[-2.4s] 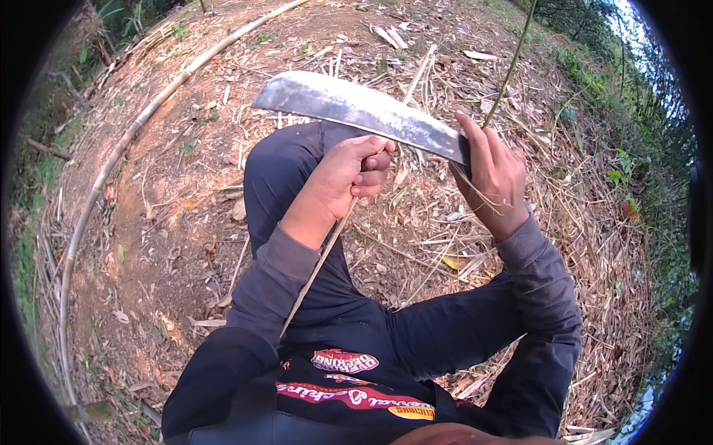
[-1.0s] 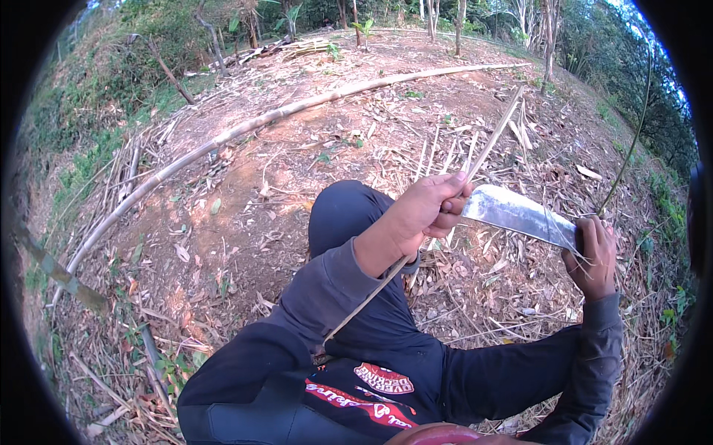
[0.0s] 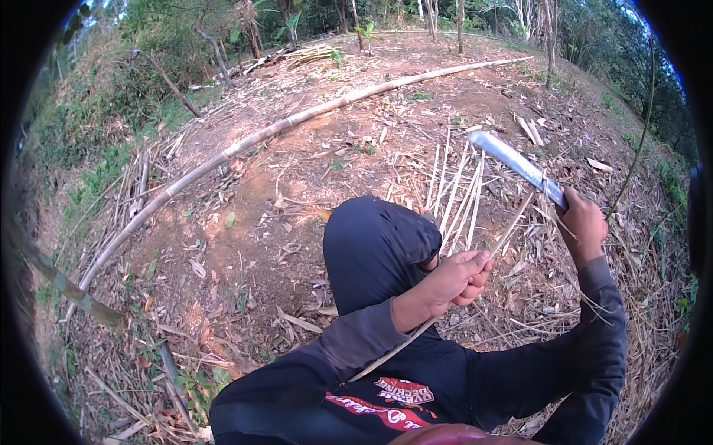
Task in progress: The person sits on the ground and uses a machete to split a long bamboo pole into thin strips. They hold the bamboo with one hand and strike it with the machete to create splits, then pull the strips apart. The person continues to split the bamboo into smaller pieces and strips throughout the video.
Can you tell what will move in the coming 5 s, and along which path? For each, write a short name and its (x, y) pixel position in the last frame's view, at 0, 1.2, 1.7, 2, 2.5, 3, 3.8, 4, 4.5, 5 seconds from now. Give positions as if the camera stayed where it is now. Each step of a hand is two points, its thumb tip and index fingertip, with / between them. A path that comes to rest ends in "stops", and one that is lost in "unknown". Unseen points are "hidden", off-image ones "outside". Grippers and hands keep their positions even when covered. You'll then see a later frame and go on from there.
machete with reddish wooden handle: (540, 181) (588, 176) (561, 174) (493, 216) (474, 247) (496, 236) (568, 163) (529, 193) (598, 156) (557, 181)
thin flat bamboo strip: (468, 280) (488, 278) (470, 257) (493, 257) (511, 246) (530, 232) (519, 238) (518, 243) (527, 253) (491, 235)
left hand: (487, 250)/(488, 268) (442, 289)/(457, 325) (421, 292)/(419, 321) (474, 260)/(483, 278) (494, 255)/(500, 261) (512, 252)/(515, 271) (485, 269)/(483, 292) (479, 280)/(477, 302) (464, 307)/(460, 328) (438, 290)/(439, 308)
right hand: (559, 199)/(566, 199) (568, 181)/(567, 195) (550, 187)/(544, 213) (516, 244)/(524, 243) (507, 270)/(516, 258) (531, 241)/(538, 240) (589, 194)/(588, 193) (564, 201)/(563, 198) (613, 198)/(609, 199) (632, 214)/(631, 216)

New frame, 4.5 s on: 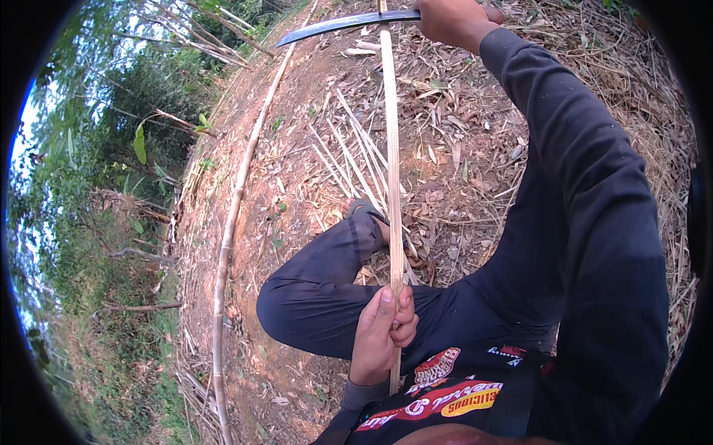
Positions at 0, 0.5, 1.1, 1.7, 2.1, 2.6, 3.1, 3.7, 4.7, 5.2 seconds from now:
machete with reddish wooden handle: (377, 18) (357, 94) (328, 227) (325, 224) (310, 181) (315, 140) (426, 5) (361, 23) (371, 63) (361, 91)
thin flat bamboo strip: (394, 184) (355, 206) (334, 200) (332, 193) (336, 205) (332, 198) (374, 193) (250, 175) (257, 116) (203, 133)
left hand: (386, 289)/(406, 302) (361, 292)/(378, 301) (330, 231)/(350, 227) (338, 237)/(360, 237) (349, 266)/(369, 267) (349, 283)/(369, 284) (357, 327)/(373, 331) (258, 212)/(269, 216) (249, 147)/(244, 149) (222, 124)/(241, 128)
right hand: (431, 24)/(433, 28) (463, 9)/(468, 11) (372, 206)/(368, 192) (358, 182)/(363, 177) (352, 163)/(359, 154) (356, 132)/(365, 128) (414, 27)/(423, 38) (362, 53)/(382, 78) (359, 95)/(368, 106) (355, 122)/(364, 134)

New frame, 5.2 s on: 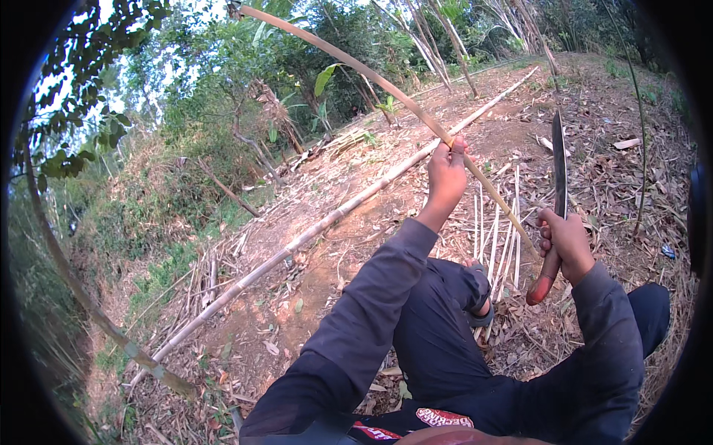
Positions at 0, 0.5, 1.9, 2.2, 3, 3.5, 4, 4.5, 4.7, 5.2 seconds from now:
machete with reddish wooden handle: (560, 195) (553, 200) (545, 226) (538, 226) (539, 227) (542, 230) (517, 241) stops
thin flat bamboo strip: (437, 129) (458, 150) (498, 160) (476, 161) (438, 152) (464, 158) (465, 164) stops
left hand: (457, 137)/(464, 149) (480, 160)/(485, 173) (512, 173)/(513, 184) (475, 145)/(476, 154) (419, 126)/(463, 148) (447, 128)/(492, 166) (457, 125)/(493, 168) (457, 128)/(488, 168) (465, 130)/(489, 168) (467, 132)/(488, 168)
right hand: (543, 213)/(542, 224) (528, 223)/(532, 225) (523, 235)/(521, 244) (511, 249)/(514, 254) (516, 249)/(516, 255) (520, 244)/(519, 250) (500, 255)/(507, 243) (498, 258)/(509, 241) (499, 257)/(512, 240) (500, 259)/(514, 240)

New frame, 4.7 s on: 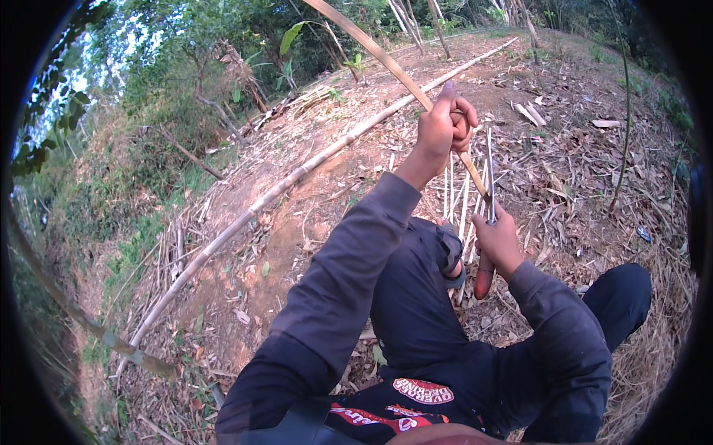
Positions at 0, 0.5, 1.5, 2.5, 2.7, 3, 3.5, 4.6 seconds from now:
right hand: (474, 218)/(488, 201) (476, 220)/(490, 201) (474, 221)/(489, 202) (473, 220)/(490, 201) (475, 218)/(489, 202) (477, 217)/(487, 200) (476, 206)/(484, 196) (484, 208)/(485, 225)

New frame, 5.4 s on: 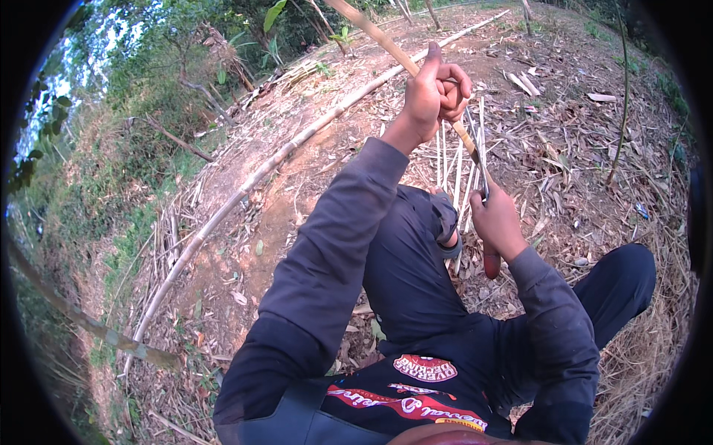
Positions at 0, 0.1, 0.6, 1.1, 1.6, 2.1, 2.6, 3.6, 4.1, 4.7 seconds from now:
machete with reddish wooden handle: (482, 178) (482, 177) (482, 178) (478, 173) (475, 169) (473, 172) (490, 170) (563, 141) (562, 38) (542, 28)
thin flat bamboo strip: (429, 87) (428, 86) (427, 87) (423, 86) (415, 81) (414, 84) (426, 77) (580, 86) (566, 62) (549, 33)
left hand: (429, 42)/(465, 93) (429, 43)/(465, 93) (427, 43)/(462, 93) (427, 45)/(458, 94) (424, 46)/(453, 93) (424, 47)/(451, 92) (442, 49)/(472, 94) (486, 341)/(480, 306) (503, 338)/(511, 318) (370, 310)/(359, 295)
right hand: (477, 193)/(483, 195) (475, 193)/(483, 196) (471, 197)/(480, 198) (468, 200)/(479, 201) (465, 196)/(479, 197) (464, 196)/(477, 197) (482, 188)/(480, 199) (545, 133)/(550, 145) (554, 51)/(563, 70) (537, 36)/(556, 54)

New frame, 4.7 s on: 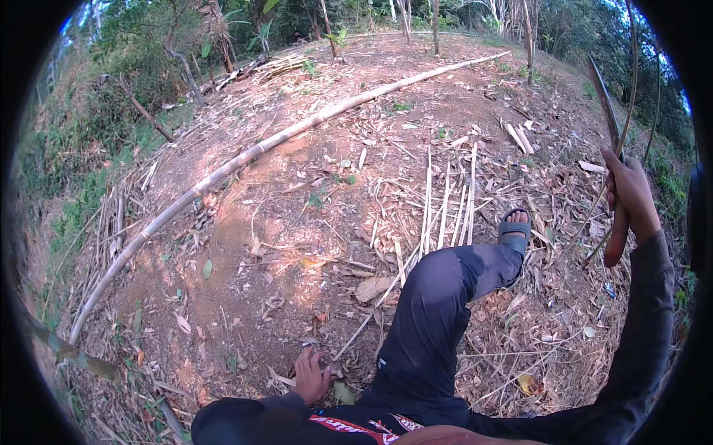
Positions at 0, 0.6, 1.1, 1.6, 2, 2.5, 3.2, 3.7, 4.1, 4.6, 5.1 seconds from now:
machete with reddish wooden handle: (615, 142) (573, 233) (566, 251) (585, 254) (584, 275) (530, 310) (510, 328) (501, 340) (488, 335) (505, 322) (493, 318)
thin flat bamboo strip: (619, 150) (592, 159) (573, 195) (601, 182) (591, 205) (459, 238) (397, 349) (427, 414) (417, 401) (433, 412) (432, 406)
left hand: (333, 370)/(323, 353) (340, 378)/(324, 361) (328, 371)/(322, 357) (339, 362)/(337, 352) (341, 330)/(340, 323) (357, 307)/(351, 298) (278, 359)/(357, 375) outside/(408, 432) outside/(372, 419) outside/(384, 429) outside/(378, 422)
right hand: (607, 148)/(615, 173) (573, 253)/(576, 259) (562, 266)/(564, 275) (580, 267)/(581, 277) (573, 285)/(575, 294) (512, 329)/(519, 334) (490, 364)/(506, 349) (498, 374)/(509, 351) (489, 366)/(493, 357) (499, 344)/(504, 343) (494, 342)/(498, 345)

